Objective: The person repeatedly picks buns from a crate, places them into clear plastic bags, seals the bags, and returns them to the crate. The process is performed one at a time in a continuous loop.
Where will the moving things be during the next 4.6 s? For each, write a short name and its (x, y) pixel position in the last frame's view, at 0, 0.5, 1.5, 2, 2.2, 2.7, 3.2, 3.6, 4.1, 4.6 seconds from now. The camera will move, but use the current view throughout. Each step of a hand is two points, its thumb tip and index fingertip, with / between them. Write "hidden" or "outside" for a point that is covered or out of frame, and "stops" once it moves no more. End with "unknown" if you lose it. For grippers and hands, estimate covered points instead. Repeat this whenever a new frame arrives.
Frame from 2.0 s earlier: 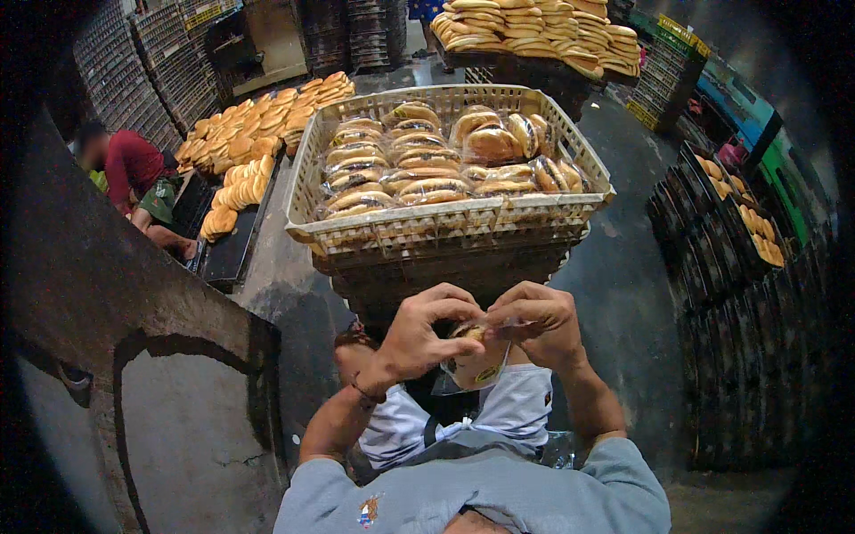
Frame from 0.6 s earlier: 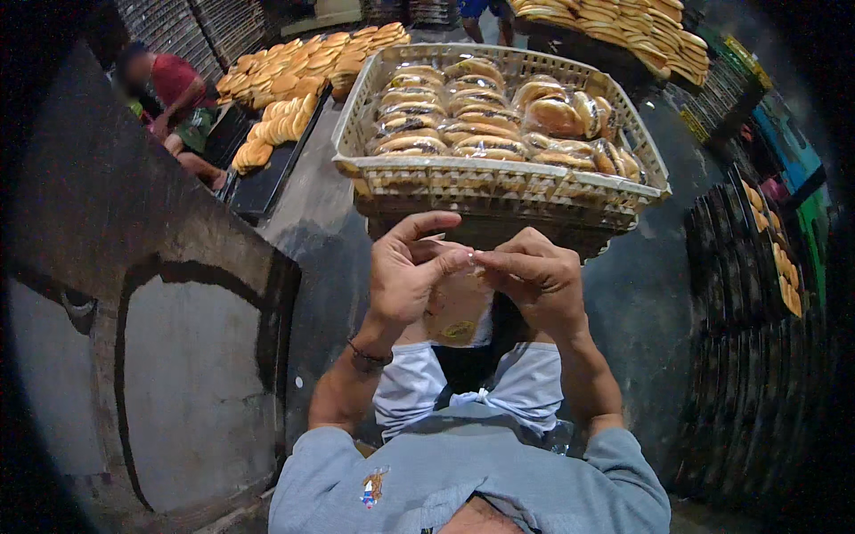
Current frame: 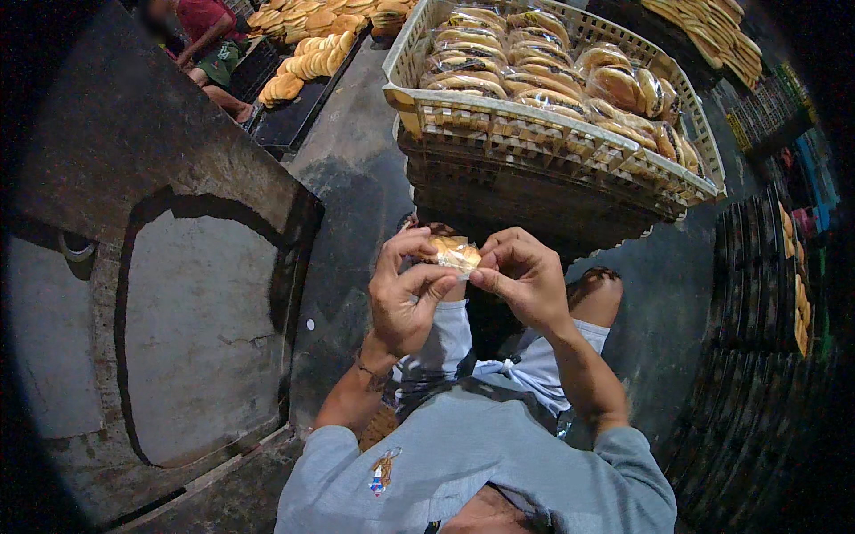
filled bun in clear plastic bag: (454, 255) (489, 253) (464, 285) (473, 289) (486, 285) (586, 233) (632, 221) (648, 248) (624, 252) (593, 209)
left hand: (456, 280)/(449, 269) (464, 219)/(479, 224) (468, 223)/(486, 237) (480, 227)/(494, 240) (487, 227)/(497, 238) (566, 190)/(574, 187) (595, 180)/(598, 154) (598, 201)/(614, 166) (588, 212)/(604, 175) (545, 148)/(565, 164)
right hand: (472, 277)/(484, 265) (509, 235)/(512, 224) (558, 327)/(556, 333) (551, 347)/(549, 352) (552, 355)/(554, 361) (667, 306)/(657, 264) (688, 388)/(642, 248) (635, 309)/(618, 193) (603, 268)/(610, 199) (579, 268)/(584, 229)

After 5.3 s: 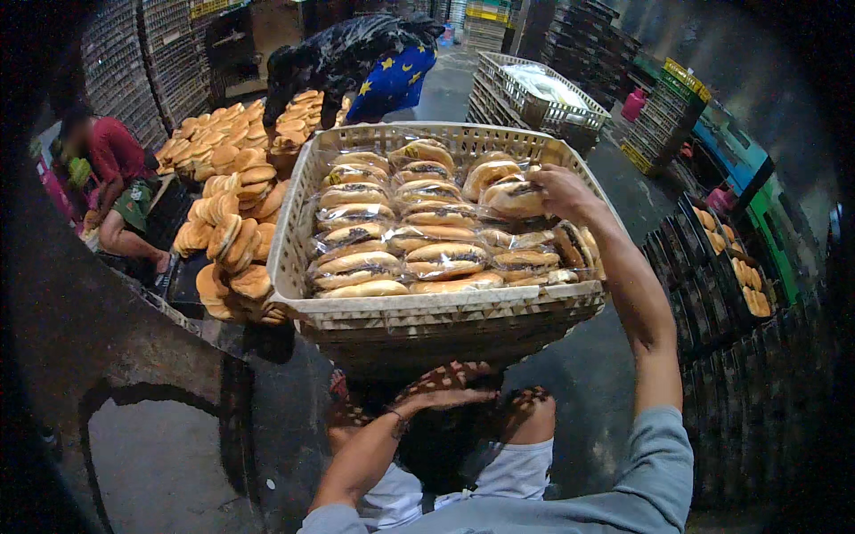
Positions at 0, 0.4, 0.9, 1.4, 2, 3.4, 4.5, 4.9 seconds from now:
filled bun in clear plastic bag: (514, 199) (513, 214) (519, 219) stops
filled bun in clear plastic bag: (572, 246) (572, 246) (575, 242) (597, 308) (589, 444) (521, 410) (585, 436) (576, 463)
left hand: (492, 383)/(494, 368) (483, 399)/(484, 380) (483, 393)/(481, 369) (496, 375)/(434, 273) (467, 410)/(447, 357) (515, 412)/(476, 337) (535, 446)/(545, 427) (550, 459)/(546, 443)
right hand: (546, 199)/(530, 179) (536, 210)/(524, 195) (564, 208)/(556, 201) (618, 222)/(608, 219) (564, 362)/(560, 346) (557, 397)/(538, 403) (532, 438)/(573, 387) (542, 453)/(566, 424)

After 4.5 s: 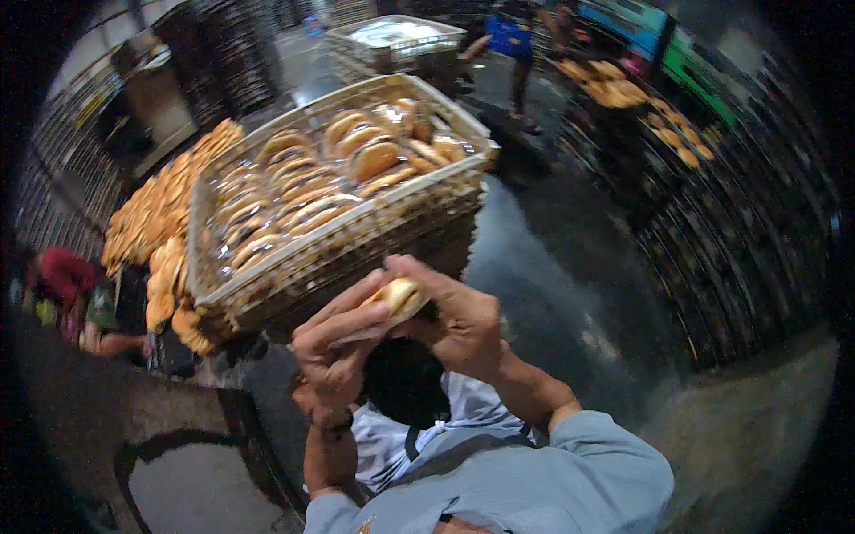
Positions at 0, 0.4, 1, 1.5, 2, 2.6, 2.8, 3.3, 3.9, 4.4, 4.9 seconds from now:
filled bun in clear plastic bag: (397, 302) (406, 335) (410, 345) (402, 379) (426, 363) (416, 359) (409, 357) (366, 342) (305, 381) (326, 385) (357, 367)
left hand: (386, 332)/(384, 311) (411, 341)/(401, 327) (380, 309)/(385, 299) (407, 350)/(412, 350) (419, 357)/(414, 339) (404, 347)/(399, 331) (399, 337)/(386, 306) (355, 333)/(345, 318) (320, 388)/(307, 380) (329, 389)/(315, 379) (320, 345)/(338, 340)
right hand: (396, 329)/(402, 267) (416, 341)/(409, 302) (426, 324)/(425, 304) (435, 370)/(416, 356) (430, 349)/(437, 316) (416, 344)/(444, 332) (416, 338)/(416, 326) (384, 330)/(366, 318) (331, 373)/(314, 366) (336, 389)/(329, 362) (362, 324)/(357, 304)

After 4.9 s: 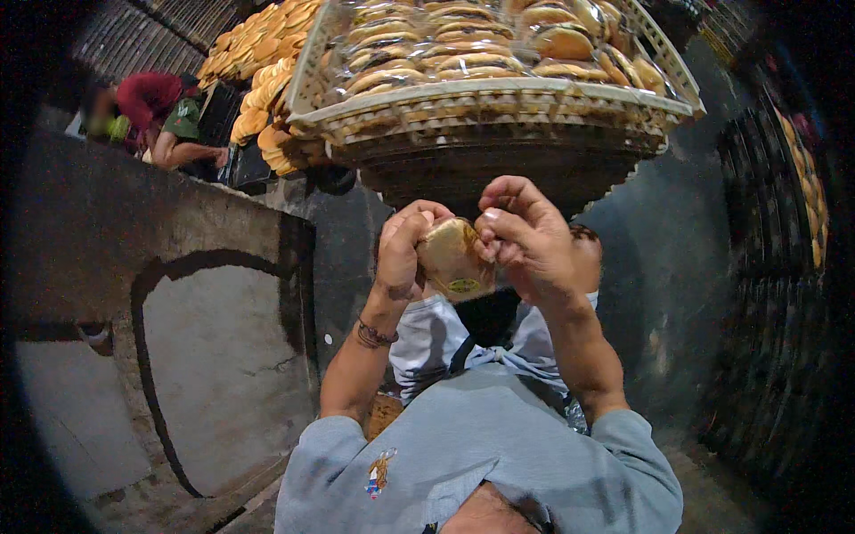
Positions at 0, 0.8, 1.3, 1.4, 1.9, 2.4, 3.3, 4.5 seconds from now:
filled bun in clear plastic bag: (456, 259) (437, 280) (439, 281) (439, 281) (467, 260) (507, 209) (506, 240) (595, 97)
left hand: (422, 215)/(444, 217) (415, 217)/(442, 227) (420, 219)/(446, 227) (422, 220)/(447, 227) (452, 203)/(471, 207) (504, 185)/(510, 175) (494, 227)/(502, 190) (482, 172)/(545, 152)
right hand: (489, 214)/(491, 187) (570, 285)/(572, 292) (567, 315)/(567, 319) (567, 314)/(568, 318) (620, 280)/(612, 266) (621, 337)/(556, 225) (541, 273)/(518, 214) (598, 133)/(628, 86)

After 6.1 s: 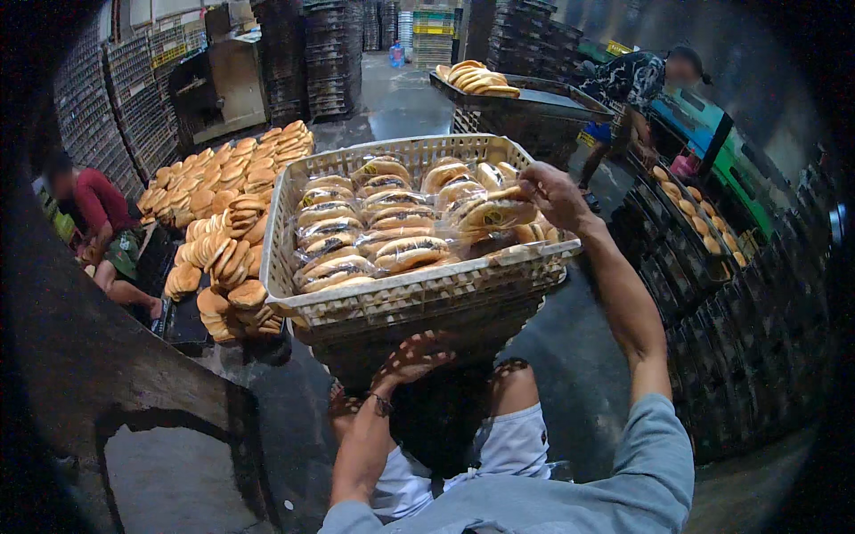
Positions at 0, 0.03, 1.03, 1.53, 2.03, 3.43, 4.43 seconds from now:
filled bun in clear plastic bag: (496, 215) (501, 212) (515, 381) (457, 343) (466, 349) (500, 383) (481, 420)
left hand: (447, 359)/(449, 339) (449, 355)/(450, 334) (492, 397)/(491, 340) (454, 360)/(425, 322) (474, 368)/(444, 310) (486, 403)/(493, 362) (454, 398)/(465, 394)
right hand: (524, 185)/(525, 182) (529, 180)/(530, 177) (482, 326)/(468, 305) (492, 355)/(493, 357) (503, 335)/(492, 348) (504, 392)/(509, 354) (497, 413)/(491, 392)

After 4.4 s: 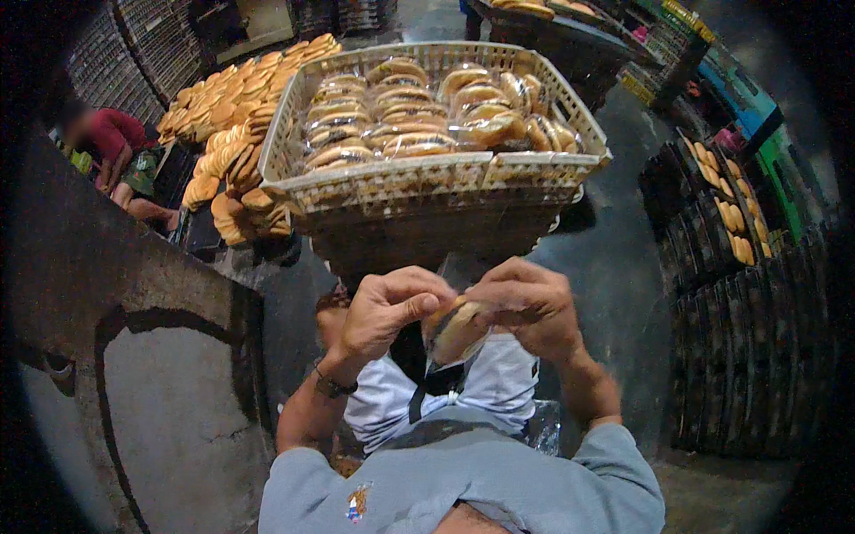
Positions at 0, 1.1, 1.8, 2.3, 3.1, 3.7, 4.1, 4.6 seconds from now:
filled bun in clear plastic bag: (457, 328) (470, 343) (456, 322) (455, 322) (395, 296) (371, 321) (367, 306) (430, 340)
left hand: (430, 297)/(446, 298) (466, 330)/(471, 311) (452, 303)/(452, 291) (447, 292)/(449, 253) (394, 268)/(369, 227) (376, 345)/(369, 341) (368, 295)/(363, 273) (403, 292)/(418, 297)
right hand: (478, 326)/(473, 299) (492, 318)/(496, 304) (477, 288)/(496, 272) (470, 300)/(476, 283) (424, 282)/(411, 257) (395, 345)/(399, 327) (386, 302)/(388, 292) (552, 276)/(545, 270)

